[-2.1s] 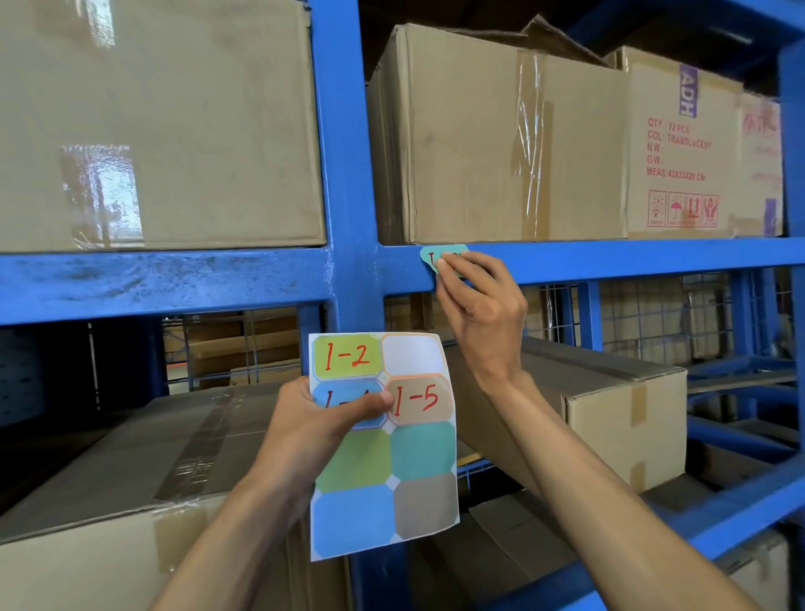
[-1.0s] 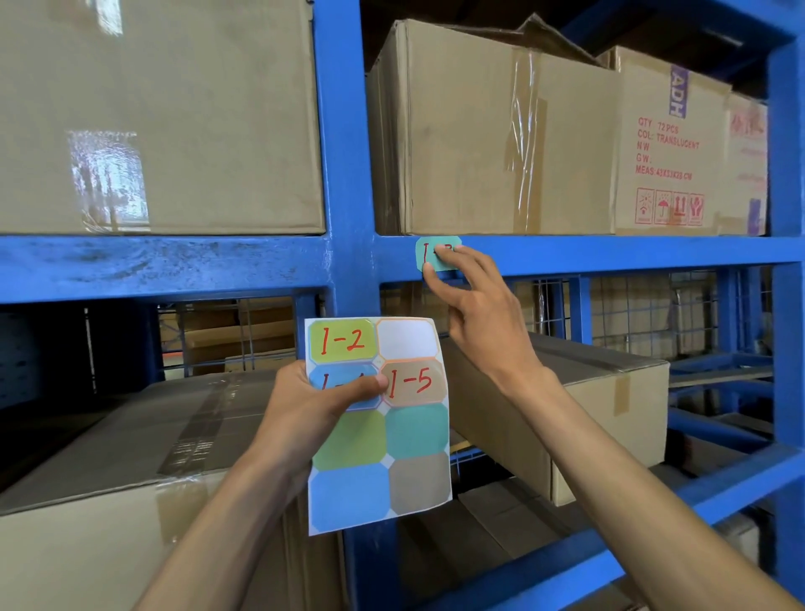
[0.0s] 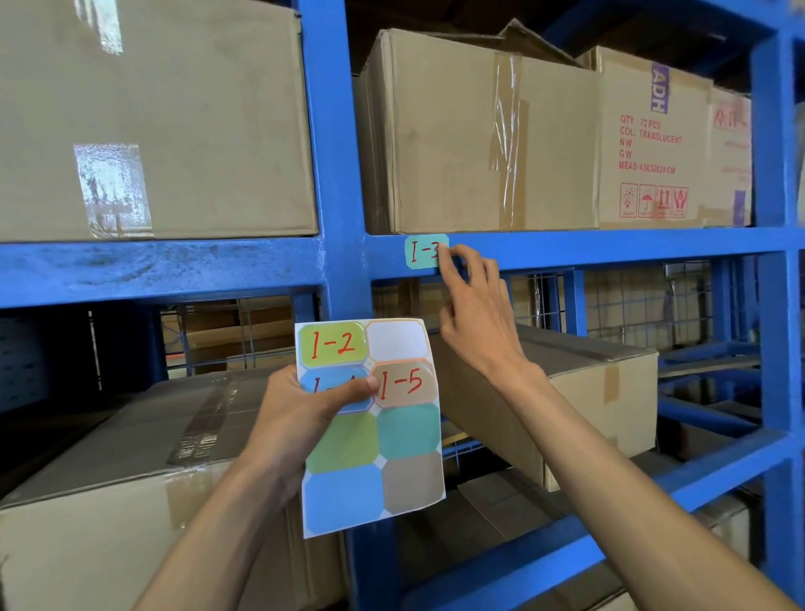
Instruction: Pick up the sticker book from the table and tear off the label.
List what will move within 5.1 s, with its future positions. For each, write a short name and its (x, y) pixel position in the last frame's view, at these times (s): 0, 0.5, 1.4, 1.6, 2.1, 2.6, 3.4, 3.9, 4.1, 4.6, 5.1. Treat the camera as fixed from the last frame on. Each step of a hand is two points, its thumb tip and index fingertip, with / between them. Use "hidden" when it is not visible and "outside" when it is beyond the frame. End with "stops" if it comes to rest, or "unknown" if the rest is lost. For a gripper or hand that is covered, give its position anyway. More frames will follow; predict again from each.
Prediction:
multicolored sticker sheet: (371, 426) (385, 458) outside outside outside outside outside outside outside outside outside
tan label marked 1-5: (405, 382) (416, 415) (475, 549) (507, 578) outside (476, 610) outside outside stops
green label marked 1-2: (333, 343) (343, 382) (367, 528) (363, 555) (349, 600) (341, 593) (341, 582) (348, 585) (348, 588) (342, 603) outside
blue label marked 1-4: (335, 385) (349, 424) (372, 578) (366, 608) outside outside outside outside outside outside outside
left hand: (377, 385)/(364, 366) (391, 419)/(379, 398) (403, 563)/(395, 551) (397, 586)/(388, 576) outside outside/(368, 605) (371, 606)/(363, 594) outside/(370, 599) outside/(373, 605) outside outside
right hand: (448, 304)/(444, 248) (434, 369)/(435, 347) (491, 542)/(481, 533) (525, 581)/(522, 563) outside outside outside outside outside outside/(457, 594) outside/(489, 600)

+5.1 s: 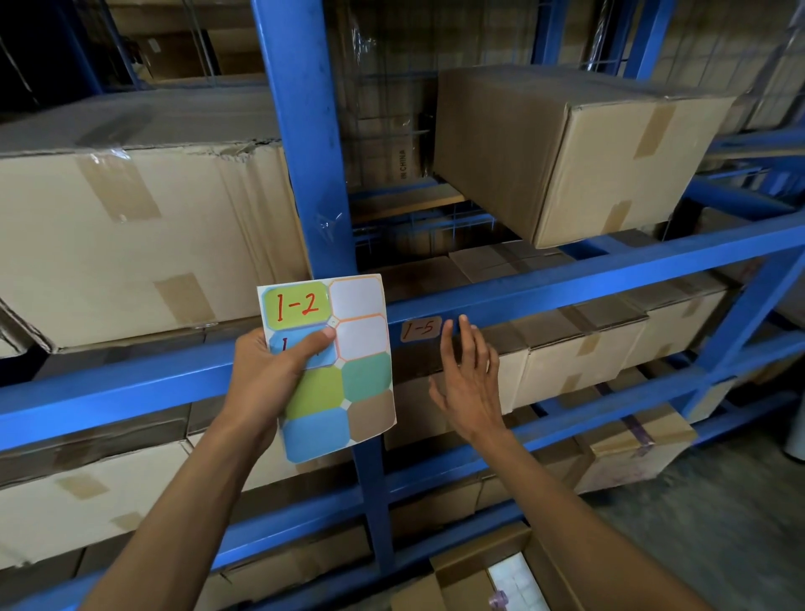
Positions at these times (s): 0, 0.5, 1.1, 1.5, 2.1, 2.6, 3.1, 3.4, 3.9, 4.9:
multicolored sticker sheet: (328, 368) (297, 394) (44, 468) outside outside outside outside outside outside outside
green label marked 1-2: (297, 305) (261, 326) (46, 376) outside outside outside outside outside outside outside
blue label marked 1-4: (302, 346) (264, 371) (26, 433) outside outside outside outside outside outside outside
left hand: (329, 330)/(323, 318) (285, 349)/(293, 343) (38, 406)/(56, 393) outside outside outside outside outside outside outside
right hand: (429, 380)/(451, 323) (379, 322)/(378, 303) (55, 380)/(82, 354) outside outside outside outside outside outside outside

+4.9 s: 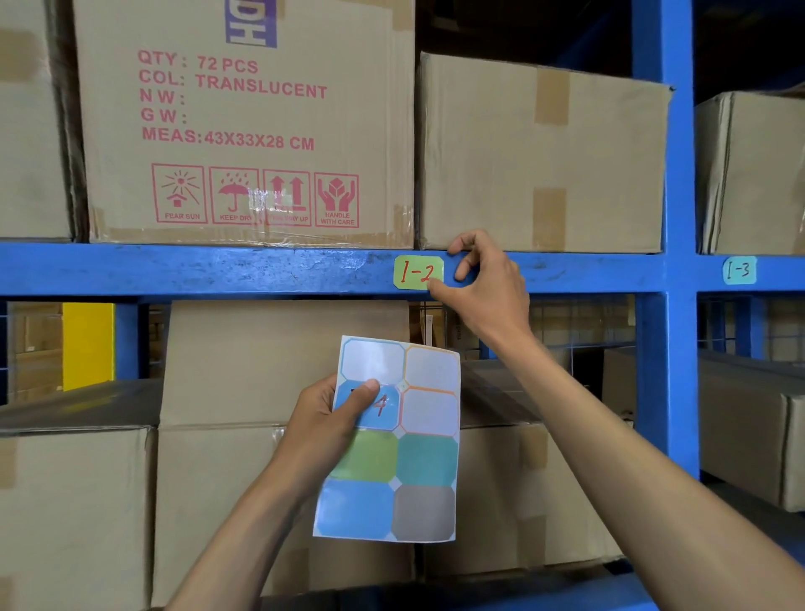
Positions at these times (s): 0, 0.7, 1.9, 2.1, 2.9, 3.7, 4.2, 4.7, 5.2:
multicolored sticker sheet: (391, 440) (384, 456) (401, 582) (394, 598) outside outside outside outside outside
blue label marked 1-4: (369, 404) (363, 421) (379, 573) (370, 598) outside outside outside stops
left hand: (375, 381)/(386, 395) (369, 396)/(378, 410) (366, 532)/(391, 534) (357, 556)/(386, 561) outside outside outside outside outside
right hand: (429, 283)/(454, 258) (396, 288)/(448, 255) (393, 581)/(405, 576) outside/(400, 609) outside outside outside outside outside

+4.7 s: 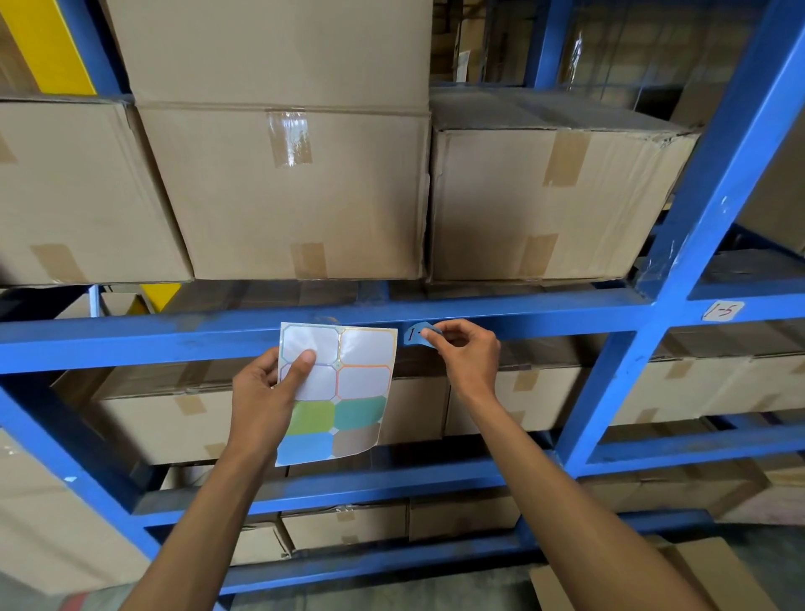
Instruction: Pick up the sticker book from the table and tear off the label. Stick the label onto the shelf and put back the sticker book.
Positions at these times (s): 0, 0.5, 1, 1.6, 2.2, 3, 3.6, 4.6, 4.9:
multicolored sticker sheet: (333, 396) (337, 392) (337, 392) (329, 390) (332, 397) (516, 404) outside hidden hidden
left hand: (310, 353)/(313, 350) (312, 350)/(316, 344) (314, 348)/(318, 342) (306, 347)/(310, 343) (309, 354)/(314, 349) (492, 347)/(494, 343) outside unknown
right hand: (422, 330)/(431, 327) (423, 326)/(435, 327) (441, 317)/(459, 327) (423, 334)/(452, 329) (406, 324)/(440, 322) (564, 402)/(555, 405) outside unknown

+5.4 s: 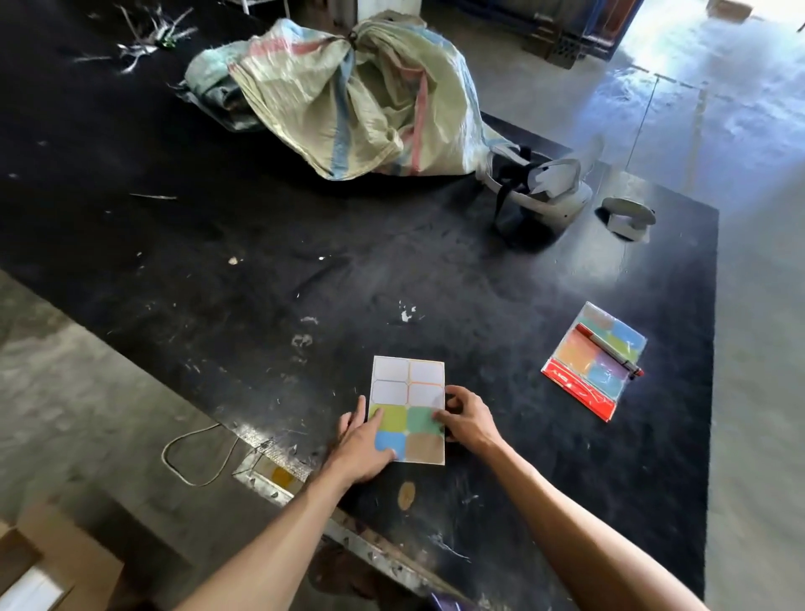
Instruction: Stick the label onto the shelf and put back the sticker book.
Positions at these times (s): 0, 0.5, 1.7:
multicolored sticker sheet: (407, 408) (401, 425) hidden
left hand: (392, 447)/(380, 401) (227, 423)/(207, 389) unknown
right hand: (440, 418)/(441, 395) (301, 349)/(305, 321) unknown

